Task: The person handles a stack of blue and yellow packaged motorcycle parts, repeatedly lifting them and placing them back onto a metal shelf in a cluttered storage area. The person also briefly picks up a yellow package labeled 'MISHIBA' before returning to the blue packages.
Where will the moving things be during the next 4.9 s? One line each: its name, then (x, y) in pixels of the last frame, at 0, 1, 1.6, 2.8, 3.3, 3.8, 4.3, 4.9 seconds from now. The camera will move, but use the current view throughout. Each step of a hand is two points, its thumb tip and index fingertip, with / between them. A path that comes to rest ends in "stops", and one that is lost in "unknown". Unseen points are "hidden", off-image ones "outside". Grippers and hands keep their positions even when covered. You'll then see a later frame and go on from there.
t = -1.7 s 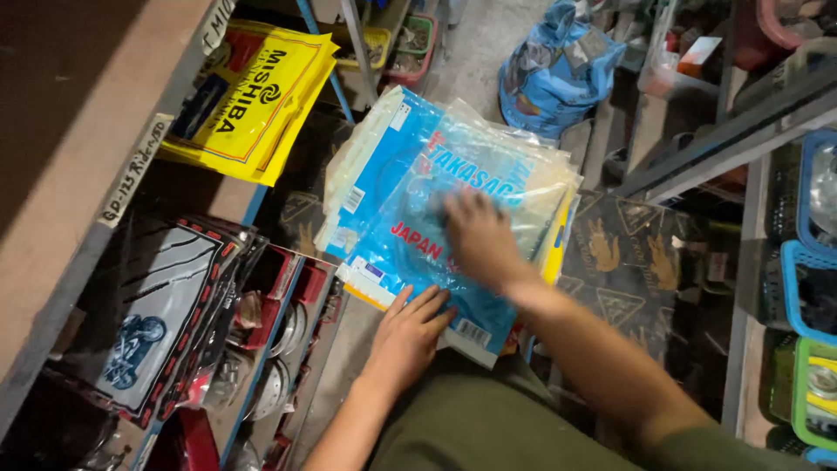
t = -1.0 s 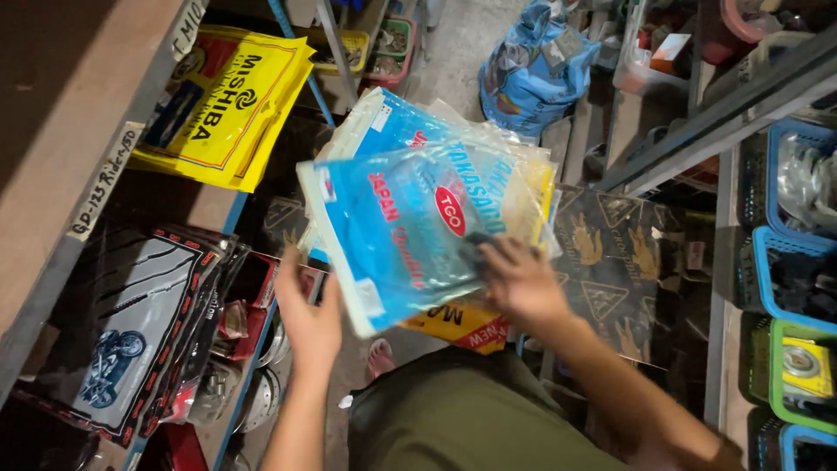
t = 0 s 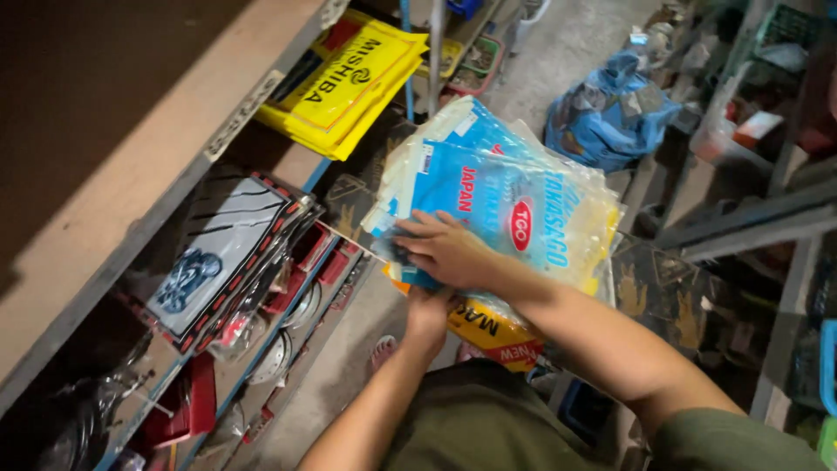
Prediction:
blue and clear Takasago cable packet: (504, 225) (501, 260) (501, 245) (489, 241) (512, 259) (503, 268) (500, 269) (497, 256)
small grey-blue wiping rag: (395, 245) (481, 174) (538, 207) (508, 295) (427, 252) (491, 166) (454, 188) (456, 308)
left hand: (452, 284)/(444, 273) (446, 297)/(444, 283) (447, 279)/(440, 270) (443, 284)/(439, 269) (456, 298)/(458, 283) (458, 302)/(455, 287) (450, 301)/(448, 286) (440, 284)/(446, 274)
right hand: (412, 259)/(397, 242) (482, 191)/(477, 174) (542, 232)/(539, 200) (516, 326)/(513, 288) (439, 283)/(420, 252) (483, 179)/(485, 166) (465, 199)/(455, 186) (463, 335)/(453, 302)

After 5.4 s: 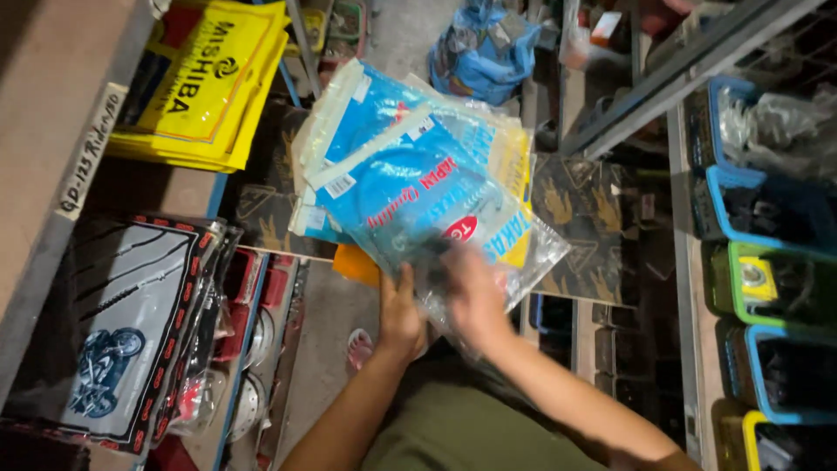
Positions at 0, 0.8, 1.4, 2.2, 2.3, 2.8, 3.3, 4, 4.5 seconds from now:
blue and clear Takasago cable packet: (442, 216) (412, 232) outside outside outside hidden hidden hidden hidden
small grey-blue wiping rag: (435, 259) (493, 187) hidden hidden hidden hidden hidden hidden (476, 331)
left hand: (401, 262)/(396, 246) (358, 319)/(353, 294) outside outside outside outside outside outside outside
right hand: (457, 292)/(442, 256) (485, 208)/(485, 180) (298, 299)/(289, 298) outside outside outside outside outside outside

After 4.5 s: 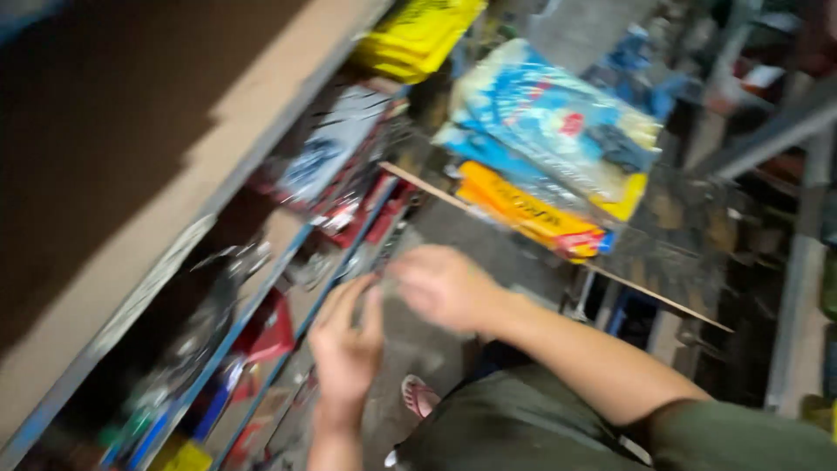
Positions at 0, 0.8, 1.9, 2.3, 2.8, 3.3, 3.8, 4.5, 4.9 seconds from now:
blue and clear Takasago cable packet: (556, 115) (581, 104) (572, 138) (575, 135) (574, 159) (572, 170) (570, 146) (590, 152) (598, 140)
small grey-blue wiping rag: (612, 147) (625, 125) (582, 100) (507, 105) (571, 102) (628, 117) (606, 135) (659, 123) (577, 150)
left hand: (375, 296)/(371, 278) (512, 124)/(490, 102) (519, 212)/(516, 210) (512, 224)/(509, 224) (527, 225)/(520, 230) (523, 222)/(521, 223) (503, 203)/(502, 205) (529, 250)/(534, 252) (521, 225)/(519, 229)
right hand: (407, 293)/(392, 270) (589, 170)/(597, 144) (569, 155)/(570, 140) (502, 171)/(495, 157) (561, 137)/(560, 139) (615, 147)/(627, 135) (586, 180)/(581, 161) (628, 169)/(627, 148) (555, 220)/(531, 197)

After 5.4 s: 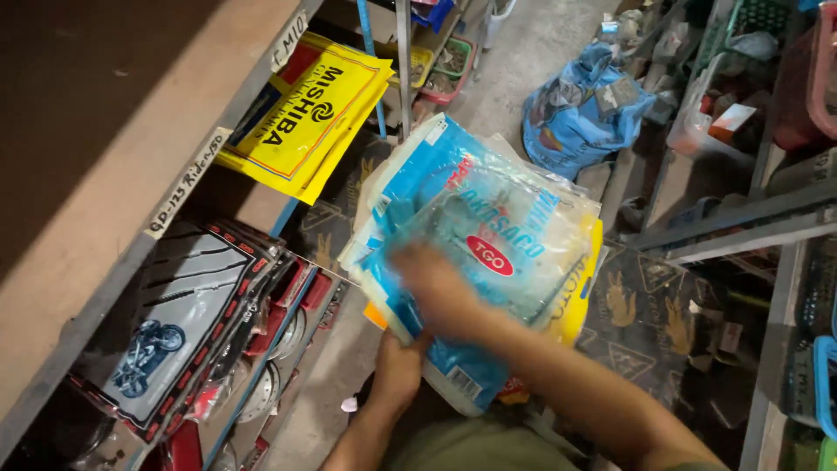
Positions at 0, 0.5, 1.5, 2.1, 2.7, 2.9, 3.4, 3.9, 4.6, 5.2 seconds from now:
blue and clear Takasago cable packet: (471, 275) (463, 278) (477, 273) (473, 282) (472, 279) (468, 285) (473, 283) (478, 275) (488, 252) (481, 258)
small grey-blue wiping rag: (390, 259) (470, 212) (496, 294) (417, 253) (374, 282) (463, 213) (386, 260) (420, 273) (462, 289) (482, 269)
left hand: (429, 331)/(429, 322) (409, 329)/(410, 323) (409, 307)/(407, 289) (430, 343)/(421, 323) (427, 335)/(422, 328) (426, 340)/(418, 331) (428, 338)/(423, 324) (425, 331)/(425, 319) (436, 298)/(433, 296) (438, 309)/(430, 297)
right hand: (411, 291)/(388, 266) (481, 194)/(468, 212) (498, 324)/(483, 296) (432, 268)/(418, 251) (376, 303)/(364, 280) (461, 206)/(455, 194) (395, 289)/(378, 280) (417, 298)/(407, 273) (437, 334)/(439, 297) (469, 285)/(473, 258)

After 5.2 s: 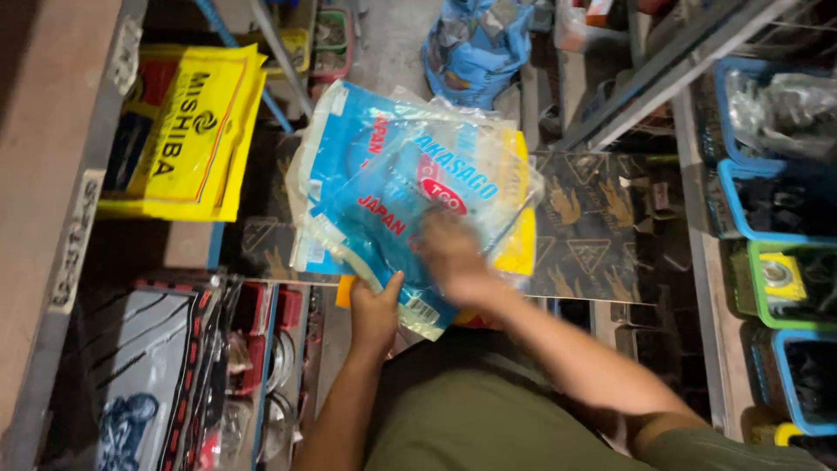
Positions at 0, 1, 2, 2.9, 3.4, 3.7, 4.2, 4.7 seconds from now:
blue and clear Takasago cable packet: (425, 216) (437, 235) (430, 226) (432, 224) (470, 170) (459, 216) (440, 233) (436, 231)
small grey-blue wiping rag: (429, 225) (348, 207) (457, 143) (479, 228) (683, 163) (408, 218) (425, 147) (350, 237)
left hand: (402, 279)/(391, 270) (402, 293)/(394, 284) (403, 292)/(396, 293) (373, 312)/(381, 264) (393, 259)/(411, 202) (383, 246)/(394, 248) (372, 279)/(381, 285) (385, 287)/(387, 276)
right hand: (422, 245)/(417, 218) (362, 222)/(342, 212) (450, 163)/(449, 158) (466, 272)/(463, 240) (679, 204)/(696, 166) (427, 252)/(409, 232) (425, 168)/(417, 132) (369, 265)/(345, 240)

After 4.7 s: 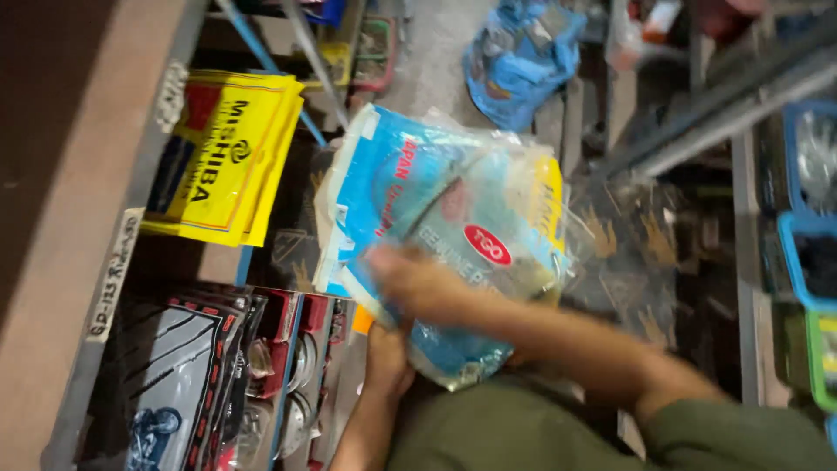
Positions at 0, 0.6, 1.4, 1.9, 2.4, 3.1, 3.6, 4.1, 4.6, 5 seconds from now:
blue and clear Takasago cable packet: (464, 262) (466, 252) (435, 242) (437, 241) (442, 252) (431, 255) (435, 251) (436, 258) (440, 238) (442, 235)
small grey-blue wiping rag: (377, 264) (403, 290) (432, 294) (419, 312) (445, 205) (362, 250) (423, 159) (420, 233) (422, 322) (552, 178)
left hand: (409, 314)/(411, 303) (407, 307)/(404, 292) (368, 288)/(363, 279) (386, 305)/(414, 295) (418, 318)/(412, 311) (418, 324)/(400, 308) (408, 323)/(403, 316) (389, 314)/(401, 306) (393, 302)/(403, 297) (406, 296)/(403, 286)
right hand: (394, 293)/(372, 266) (410, 326)/(398, 288) (459, 301)/(433, 292) (431, 346)/(412, 333) (446, 220)/(438, 210) (385, 256)/(369, 250) (419, 181)/(411, 169) (455, 227)/(436, 217) (443, 341)/(424, 327) (572, 193)/(560, 173)

